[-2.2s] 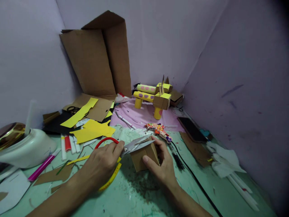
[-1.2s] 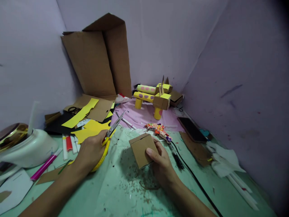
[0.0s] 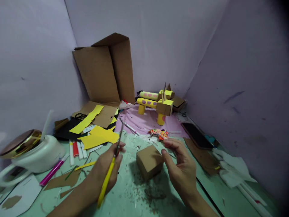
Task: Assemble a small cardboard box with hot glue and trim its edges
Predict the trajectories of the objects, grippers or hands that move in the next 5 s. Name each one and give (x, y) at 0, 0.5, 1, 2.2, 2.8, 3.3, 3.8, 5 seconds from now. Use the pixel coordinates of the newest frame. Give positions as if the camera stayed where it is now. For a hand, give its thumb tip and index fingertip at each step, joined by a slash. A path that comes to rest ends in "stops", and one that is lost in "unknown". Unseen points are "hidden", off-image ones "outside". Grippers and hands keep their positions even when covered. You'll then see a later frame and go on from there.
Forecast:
scissors with red and yellow handles: (115, 157) (118, 150) (123, 153) (115, 151) (117, 149) stops
small cardboard box: (150, 162) (150, 162) (150, 162) (150, 162) (143, 158) (145, 157) (144, 154) (144, 158)
left hand: (118, 154)/(123, 144) (109, 150)/(118, 141) (115, 153)/(126, 144) (118, 156)/(116, 141) (141, 170)/(133, 139) (137, 157)/(142, 154) (145, 170)/(128, 140) (138, 159)/(138, 145)
right hand: (164, 149)/(163, 144) (167, 135)/(162, 135) (135, 142)/(140, 146) (154, 178)/(147, 141) (153, 188)/(158, 137) (148, 168)/(148, 139) (151, 168)/(146, 141) (148, 178)/(148, 141)

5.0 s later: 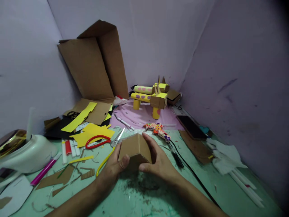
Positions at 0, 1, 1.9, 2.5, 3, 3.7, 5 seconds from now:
scissors with red and yellow handles: (111, 146) (111, 146) (111, 146) (111, 146) (111, 146) (110, 144) (82, 122)
small cardboard box: (135, 152) (146, 138) (136, 149) (144, 148) (144, 148) (171, 150) (145, 150)
left hand: (128, 153)/(131, 140) (125, 148)/(122, 133) (134, 165)/(125, 138) unknown
right hand: (138, 172)/(141, 135) (156, 133)/(143, 136) (143, 165)/(141, 135) (147, 147)/(142, 136) (146, 148)/(142, 136) (165, 141)/(146, 139) (150, 150)/(144, 139)

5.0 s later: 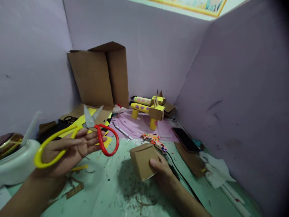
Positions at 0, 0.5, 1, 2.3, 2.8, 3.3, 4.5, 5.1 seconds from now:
scissors with red and yellow handles: (87, 129) (98, 146) (119, 162) (119, 163) (119, 165) (121, 164) (105, 150) (104, 153)
small cardboard box: (144, 161) (147, 159) hidden (150, 163) (149, 163) (147, 166) (146, 159) (141, 167)
left hand: (85, 136)/(85, 134) (108, 146)/(106, 138) (109, 170)/(124, 151) (108, 166)/(122, 152) (106, 168)/(122, 155) (114, 162)/(123, 154) (103, 154)/(105, 150) (101, 157)/(102, 152)
right hand: (151, 161)/(144, 149) (150, 154)/(145, 146) unknown

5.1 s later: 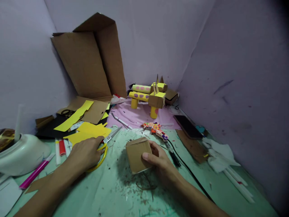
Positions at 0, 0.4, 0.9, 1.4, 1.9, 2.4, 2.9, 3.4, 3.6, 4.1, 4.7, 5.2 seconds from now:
small cardboard box: (139, 156) (133, 154) (132, 152) (132, 156) (131, 155) (135, 160) (135, 160) (136, 161) (137, 158) (133, 152) (133, 153) (138, 153)
left hand: (101, 148)/(102, 143) (132, 171)/(128, 139) (132, 165)/(125, 136) (133, 166)/(122, 136) (134, 165)/(123, 134) (130, 174)/(133, 139) (124, 156)/(125, 158) (123, 156)/(124, 160) (123, 154)/(126, 152) (123, 163)/(125, 139) (132, 166)/(123, 133) (134, 172)/(125, 134)
right hand: (143, 155)/(142, 142) (135, 172)/(137, 141) (134, 157)/(137, 138) (130, 169)/(140, 144) (131, 169)/(138, 145) (130, 169)/(137, 147) (132, 170)/(138, 149) (134, 170)/(138, 149) (133, 170)/(140, 147) (143, 164)/(146, 137) (139, 168)/(141, 138) (133, 174)/(143, 130)

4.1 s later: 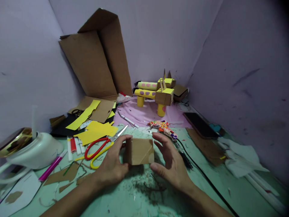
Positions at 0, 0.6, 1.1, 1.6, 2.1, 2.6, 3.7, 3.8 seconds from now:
small cardboard box: (140, 151) (140, 152) (145, 153) (143, 149) (142, 151) (143, 152) (139, 155) (142, 162)
left hand: (130, 162)/(132, 138) (139, 166)/(130, 132) (142, 171)/(132, 133) (134, 157)/(132, 151) (144, 171)/(127, 134) (147, 165)/(130, 138) (135, 177)/(137, 137) (136, 185)/(140, 140)
right hand: (151, 165)/(154, 136) (146, 169)/(148, 136) (141, 175)/(150, 129) (152, 150)/(150, 135) (155, 170)/(149, 133) (150, 170)/(147, 133) (167, 159)/(155, 129) (164, 152)/(147, 135)

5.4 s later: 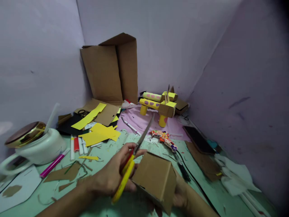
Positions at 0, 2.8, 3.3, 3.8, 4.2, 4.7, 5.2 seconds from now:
scissors with red and yellow handles: (132, 157) (129, 164) (128, 164) (119, 149) (123, 151) (135, 165) (135, 165)
small cardboard box: (154, 180) hidden (167, 160) (166, 158) (166, 152) (164, 150) (163, 149)
left hand: (141, 193)/(140, 154) (117, 167)/(134, 149) (121, 168)/(133, 155) (122, 147)/(124, 148) (125, 151)/(129, 141) (122, 168)/(138, 150) (126, 167)/(139, 150)

